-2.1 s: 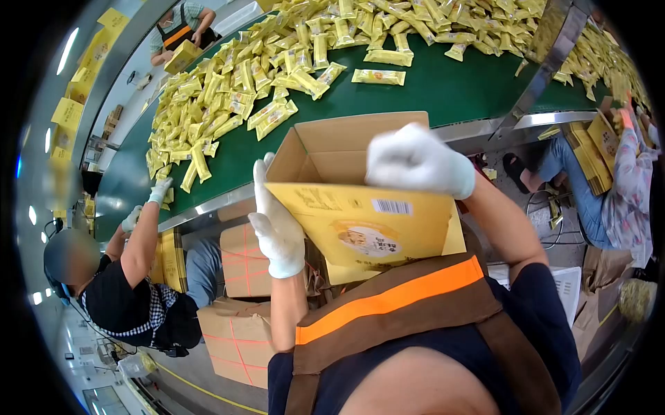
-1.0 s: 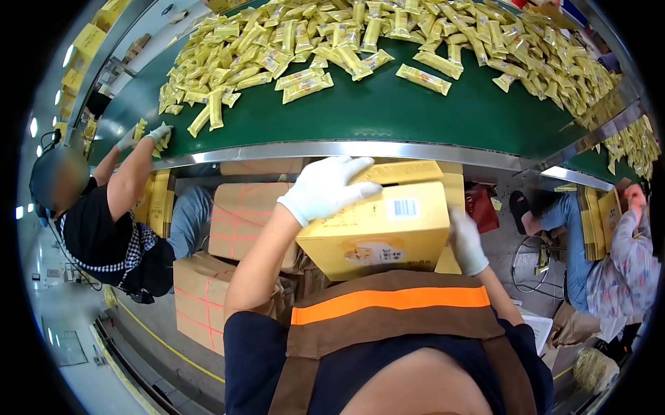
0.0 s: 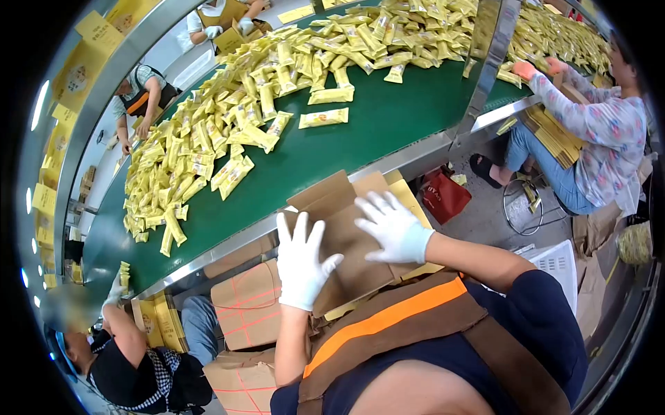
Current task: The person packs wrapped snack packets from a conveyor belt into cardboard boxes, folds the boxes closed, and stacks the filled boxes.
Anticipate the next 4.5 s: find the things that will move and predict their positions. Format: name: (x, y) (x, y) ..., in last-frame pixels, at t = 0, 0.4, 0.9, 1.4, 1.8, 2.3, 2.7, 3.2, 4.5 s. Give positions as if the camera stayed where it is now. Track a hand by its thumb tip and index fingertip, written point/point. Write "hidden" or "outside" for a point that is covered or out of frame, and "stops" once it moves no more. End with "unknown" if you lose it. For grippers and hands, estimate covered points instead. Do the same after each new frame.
yellow cardboard box: (348, 241) (359, 242) (365, 228) stops
bunch of yellow snack packets: hidden hidden hidden (329, 129) (329, 129) (332, 135) (354, 122) (371, 127) (393, 128)
bunch of yellow snack packets: hidden hidden (304, 153) (304, 153) (304, 153) (310, 155) (279, 124) (268, 159) (259, 174)
left hand: (336, 257)/(319, 225) (335, 259)/(309, 232) (207, 174)/(190, 179) (273, 145)/(268, 137) (279, 153)/(272, 137) (307, 165)/(305, 143) (281, 134)/(269, 124) (272, 173)/(256, 152) (261, 173)/(248, 170)
right hand: (368, 254)/(361, 221) (386, 244)/(379, 207) (407, 42)/(419, 43) (322, 102)/(314, 91) (292, 83)/(291, 66) (327, 134)/(327, 123) (366, 127)/(365, 122) (382, 132)/(381, 124) (405, 137)/(392, 108)

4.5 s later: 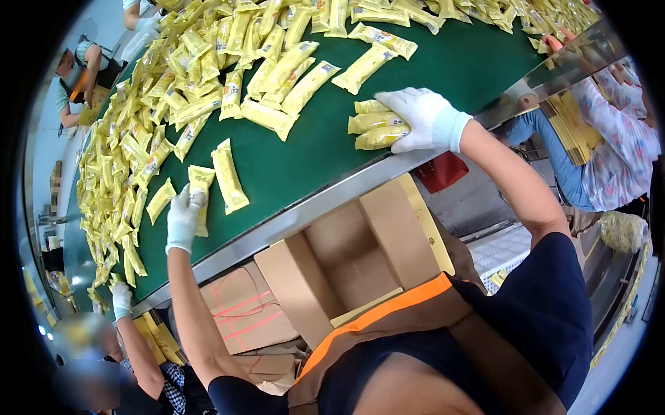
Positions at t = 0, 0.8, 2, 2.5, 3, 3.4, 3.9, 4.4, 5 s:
bunch of yellow snack packets: (378, 124) (370, 98) (373, 110) (357, 84) (391, 117) (385, 264) (377, 292) (389, 297) (395, 265)
bunch of yellow snack packets: (199, 192) (263, 157) (191, 213) (224, 204) (238, 207) (299, 246) (386, 243) (388, 225) (377, 221)
left hand: (201, 193)/(188, 185) (276, 180)/(252, 153) (195, 210)/(167, 198) (237, 215)/(197, 185) (251, 216)/(206, 180) (313, 312)/(274, 225) (383, 271)/(391, 212) (382, 240)/(390, 192) (196, 133)/(181, 121)
right hand: (396, 141)/(378, 94) (394, 118)/(374, 83) (396, 131)/(376, 91) (376, 111)/(369, 64) (426, 178)/(362, 97) (381, 275)/(360, 270) (386, 291)/(360, 288) (408, 299)/(380, 290) (318, 9)/(312, 14)

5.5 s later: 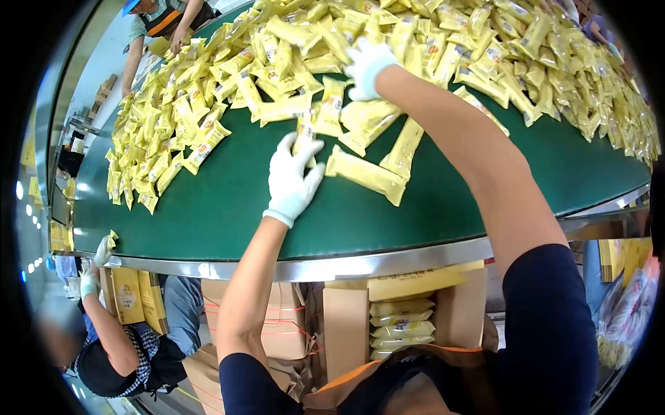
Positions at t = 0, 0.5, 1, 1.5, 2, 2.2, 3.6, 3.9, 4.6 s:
bunch of yellow snack packets: hidden (465, 175) (494, 138) (498, 195) (510, 202) (459, 186) (491, 143) (525, 172) (522, 178)
bunch of yellow snack packets: (304, 137) (353, 175) (383, 183) (312, 187) (336, 204) (341, 167) (393, 172) (453, 149) (491, 199)
left hand: (319, 168)/(317, 146) (328, 206)/(339, 185) (377, 211)/(369, 185) (310, 208)/(296, 182) (326, 230)/(318, 187) (358, 187)/(327, 140) (394, 202)/(378, 135) (479, 158)/(423, 108) (468, 232)/(487, 164)
right hand: (354, 93)/(356, 71) (490, 196)/(477, 179) (512, 160)/(509, 127) (510, 209)/(515, 190) (519, 228)/(523, 191) (486, 216)/(475, 168) (493, 158)/(496, 141) (530, 199)/(540, 163) (532, 207)/(540, 158)

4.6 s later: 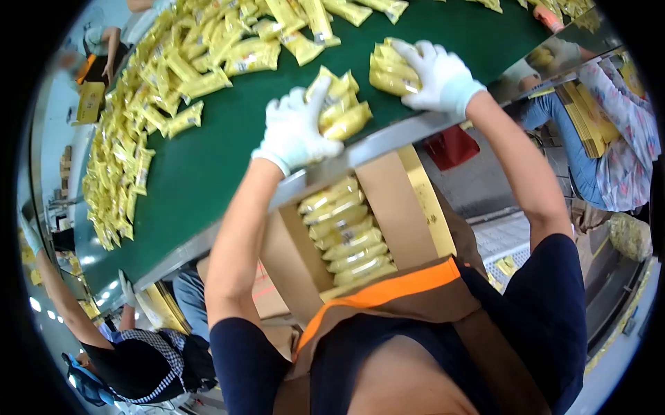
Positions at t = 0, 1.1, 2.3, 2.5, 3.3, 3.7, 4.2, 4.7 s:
bunch of yellow snack packets: (395, 71) (351, 290) (373, 246) (373, 246) (373, 246) (373, 246) (373, 246) hidden
bunch of yellow snack packets: (339, 106) (345, 240) (349, 203) stops
bunch of yellow snack packets: hidden hidden hidden hidden (311, 50) (291, 87) (322, 94) (365, 259)
bunch of yellow snack packets: hidden hidden hidden hidden (259, 135) (283, 119) (284, 136) (238, 287)
left hand: (332, 145)/(322, 77) (340, 282)/(331, 199) (352, 274)/(376, 232) (244, 175)/(234, 135) (287, 163)/(278, 137) (295, 144)/(285, 115) (301, 151)/(291, 117) (289, 234)/(287, 181)
right hand: (411, 94)/(397, 42) (348, 285)/(336, 277) (250, 43)/(249, 27) (243, 86)/(236, 56) (325, 57)/(300, 42) (300, 82)/(299, 76) (349, 107)/(329, 77) (404, 259)/(363, 259)

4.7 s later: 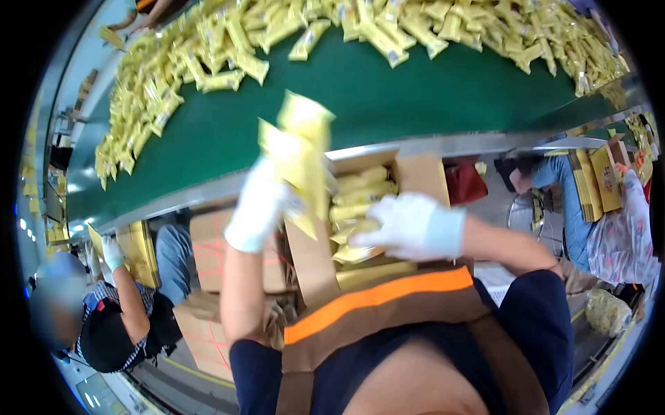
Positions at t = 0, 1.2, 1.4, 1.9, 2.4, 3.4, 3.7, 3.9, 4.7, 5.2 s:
yellow cardboard box: (366, 220) (428, 46) hidden hidden hidden hidden hidden hidden hidden hidden
yellow cardboard box: hidden (388, 205) (388, 205) (388, 205) (388, 205) (394, 212) (394, 215) (396, 216) (405, 221) (438, 247)
bunch of yellow snack packets: (359, 239) (407, 174) hidden hidden hidden hidden hidden hidden hidden hidden
bunch of yellow snack packets: (299, 156) (526, 53) hidden hidden hidden hidden hidden hidden hidden hidden
left hand: (306, 187)/(314, 149) (361, 220)/(354, 199) (380, 228)/(380, 205) (380, 221)/(382, 196) (384, 223)/(383, 195) (340, 231)/(324, 215) (337, 235)/(326, 217) (334, 236)/(329, 222) (338, 242)/(328, 211) (433, 352)/(462, 267)
right hand: (391, 254)/(354, 243) (588, 166)/(616, 146) unknown

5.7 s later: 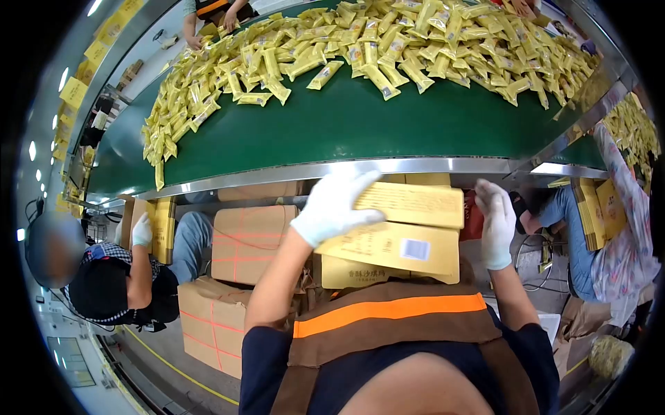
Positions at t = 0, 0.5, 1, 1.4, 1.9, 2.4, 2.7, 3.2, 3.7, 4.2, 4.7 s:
yellow cardboard box: (393, 228) (409, 212) (401, 222) (395, 224) (405, 217) stops
bunch of yellow snack packets: hidden hidden hidden hidden hidden hidden hidden (425, 77) (472, 108) (464, 138) (453, 95)
bunch of yellow snack packets: hidden hidden hidden hidden hidden hidden (372, 89) (367, 89) (379, 102) (383, 116) (395, 116)
left hand: (381, 214)/(374, 175) (357, 232)/(358, 208) (381, 219)/(380, 187) (374, 229)/(361, 194) (333, 113)/(319, 95) (362, 104)/(331, 80) (371, 111)/(351, 82) (363, 102)/(365, 82) (374, 116)/(372, 101) (370, 131)/(373, 108) (389, 127)/(383, 107)
right hand: (494, 193)/(484, 181) (432, 274)/(433, 261) (433, 230)/(430, 196) (413, 234)/(431, 204) (460, 12)/(468, 9) (380, 85)/(380, 62) (412, 26)/(416, 22) (436, 82)/(425, 80) (474, 117)/(478, 108) (465, 151)/(469, 129) (430, 78)/(445, 71)

